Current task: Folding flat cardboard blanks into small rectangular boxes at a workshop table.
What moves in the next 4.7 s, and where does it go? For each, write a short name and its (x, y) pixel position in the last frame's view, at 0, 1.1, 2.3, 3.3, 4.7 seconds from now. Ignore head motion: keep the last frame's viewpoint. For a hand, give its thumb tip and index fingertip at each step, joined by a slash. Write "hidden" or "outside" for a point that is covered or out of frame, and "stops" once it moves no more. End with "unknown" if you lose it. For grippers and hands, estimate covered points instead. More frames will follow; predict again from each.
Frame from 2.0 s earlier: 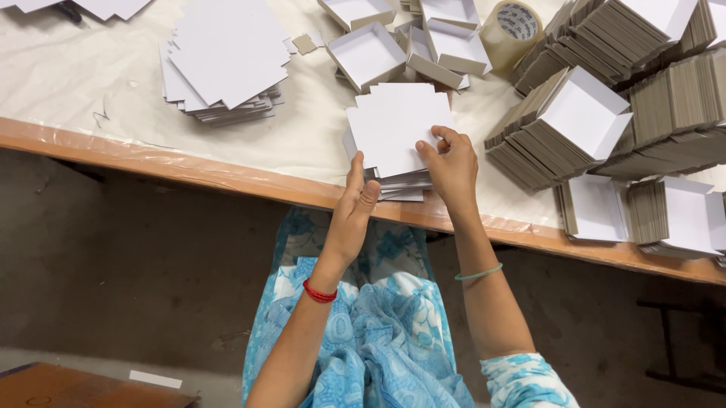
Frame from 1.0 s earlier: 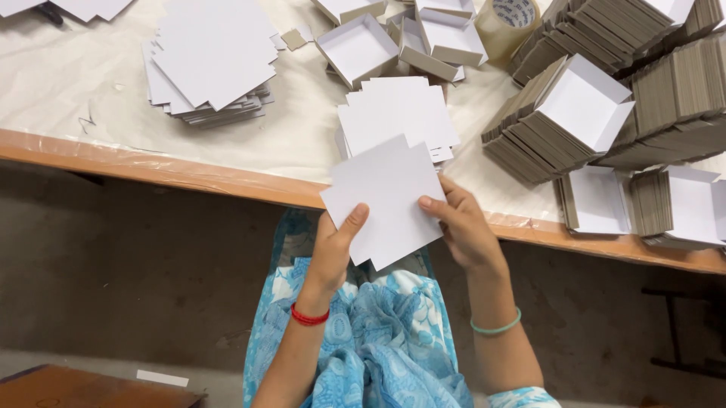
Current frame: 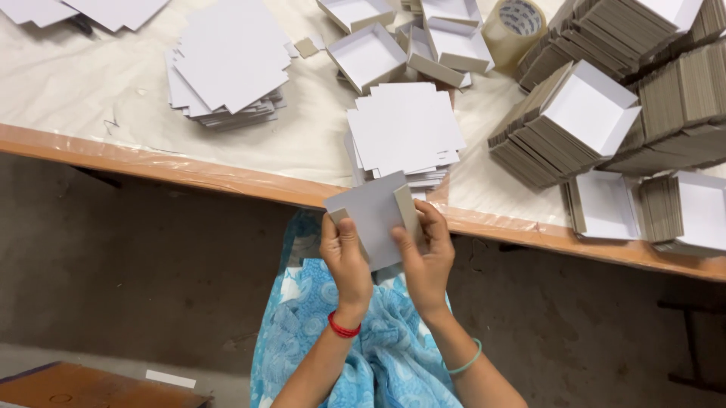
white cardboard box blank: (372, 221) (336, 239) (341, 235) (442, 35) (442, 35)
white cardboard box blank: (406, 129) (406, 129) (406, 129) (401, 130) (373, 199)
left hand: (343, 221)/(356, 206) (309, 226)/(318, 221) (315, 233)/(328, 220) (361, 180)/(356, 153) (341, 200)/(355, 193)
right hand: (401, 224)/(413, 200) (354, 249)/(378, 206) (376, 238)/(372, 233) (423, 147)/(441, 128) (407, 204)/(416, 173)

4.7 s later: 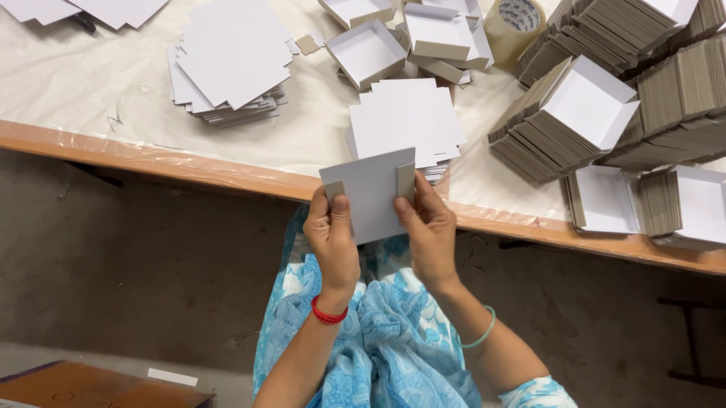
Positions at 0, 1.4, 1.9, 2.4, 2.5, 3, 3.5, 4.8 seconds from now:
white cardboard box blank: (371, 195) (363, 211) (370, 207) (378, 31) stops
white cardboard box blank: (406, 120) (406, 120) (406, 120) (404, 127) (406, 125) (408, 162) (392, 179) (385, 224)
left hand: (339, 196)/(353, 189) (339, 207)/(340, 185) (323, 201)/(347, 185) (360, 167)/(357, 147) (363, 163)/(355, 137) (370, 166)/(377, 142) (366, 188)/(358, 155) (346, 205)/(362, 191)
right hand: (405, 200)/(413, 169) (408, 213)/(406, 191) (394, 207)/(389, 199) (427, 143)/(444, 122) (425, 145)/(442, 121) (437, 157)/(436, 137) (414, 178)/(439, 143) (389, 216)/(422, 172)

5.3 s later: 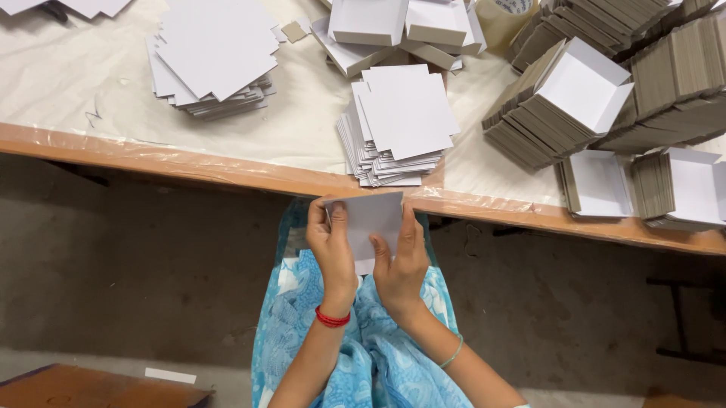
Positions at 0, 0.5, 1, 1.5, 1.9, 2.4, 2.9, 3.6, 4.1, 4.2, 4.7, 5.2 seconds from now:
white cardboard box blank: (366, 230) (386, 232) (410, 111) (465, 87) stops
white cardboard box blank: (410, 113) (410, 113) (406, 114) (404, 115) (410, 122) (410, 168) (418, 177) (419, 240) (378, 219) (372, 216) (397, 218) (404, 234)
left hand: (337, 204)/(342, 200) (357, 211)/(370, 189) (313, 188)/(335, 169) (390, 168)/(376, 145) (386, 155)/(364, 132) (379, 184)/(376, 149) (382, 188)/(377, 155) (394, 219)/(402, 194) (349, 198)/(362, 190) (346, 202)/(354, 194) (344, 208)/(383, 188) (370, 240)/(398, 212)
right hand: (376, 232)/(409, 203) (420, 216)/(426, 193) (473, 128)/(443, 138) (431, 132)/(451, 114) (438, 144)/(456, 124) (433, 167)/(430, 151) (448, 173)/(449, 147) (407, 208)/(402, 184) (388, 217)/(415, 180) (389, 214)/(413, 184) (423, 208)/(429, 189) (426, 223)/(428, 204)

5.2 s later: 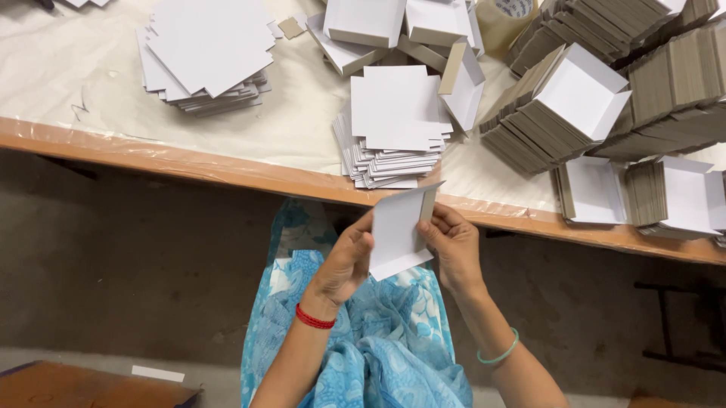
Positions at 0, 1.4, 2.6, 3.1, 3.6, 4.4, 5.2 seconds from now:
white cardboard box blank: (402, 232) (502, 33) stops
white cardboard box blank: (399, 108) (407, 102) (421, 174) (425, 182) (429, 183) (407, 229) (382, 206)
left hand: (367, 238)/(395, 209) (384, 116)/(357, 96) (417, 221)/(377, 161) unknown
right hand: (423, 221)/(425, 201) (432, 127)/(443, 113) (435, 181)/(442, 154) (445, 186)/(452, 161) (449, 185)/(454, 163) (417, 185)/(424, 179) (410, 198)/(417, 171)

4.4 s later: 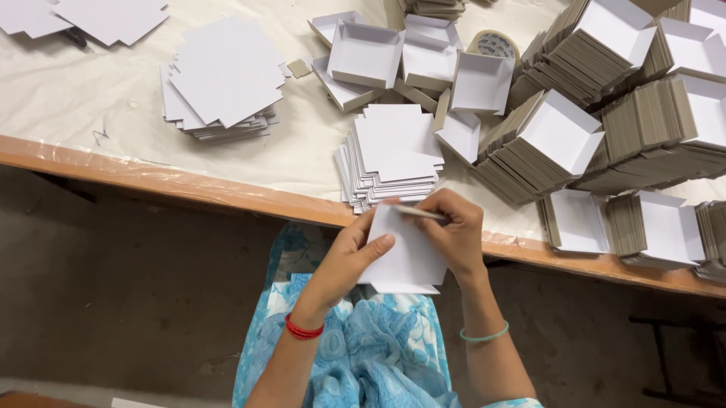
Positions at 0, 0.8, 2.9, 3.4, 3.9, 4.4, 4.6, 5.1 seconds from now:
white cardboard box blank: (402, 249) (379, 228) (425, 92) stops
white cardboard box blank: (399, 141) (399, 141) (399, 141) (399, 141) (393, 146) (382, 146) (391, 140) (420, 131)
left hand: (388, 232)/(395, 200) (353, 228)/(345, 187) (368, 175)/(352, 147) (373, 179)/(350, 150) (369, 181)/(340, 151) (345, 181)/(322, 157) (357, 179)/(334, 160) (344, 151)/(321, 130)
right hand: (411, 210)/(418, 205) (405, 223)/(411, 198) (355, 380)/(329, 358) (406, 161)/(432, 153) (399, 169)/(433, 157) (399, 175)/(424, 152) (403, 171)/(429, 149) (453, 165)/(453, 152)

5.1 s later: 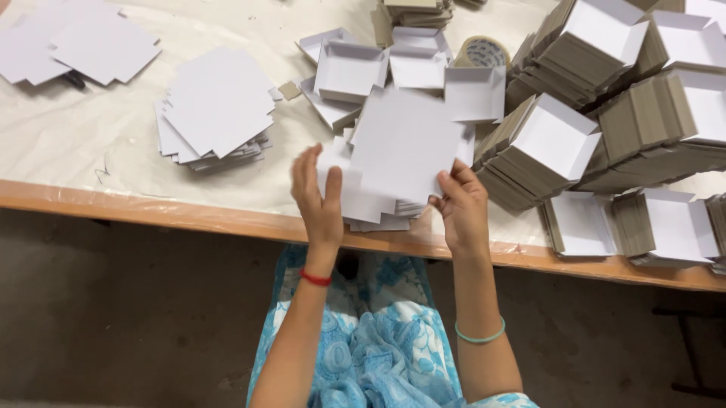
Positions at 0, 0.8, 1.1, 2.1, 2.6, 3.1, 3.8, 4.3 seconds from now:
white cardboard box blank: (406, 145) (394, 246) (365, 247) (343, 271) (347, 279) (350, 283) (442, 77) (442, 77)
white cardboard box blank: (356, 187) (356, 187) (356, 187) (356, 187) (356, 187) (356, 187) (363, 181) (359, 217)
left hand: (335, 167)/(312, 147) (359, 243)/(369, 221) (340, 245)/(347, 231) (314, 258)/(324, 255) (314, 262)/(328, 258) (329, 269)/(338, 259) (334, 200)/(311, 173) (335, 230)/(327, 208)
right hand: (447, 171)/(447, 158) (435, 236)/(423, 217) (391, 246)/(402, 224) (353, 287)/(379, 237) (383, 269)/(373, 255) (379, 277)/(380, 262) (398, 219)/(390, 213) (384, 229)/(399, 203)

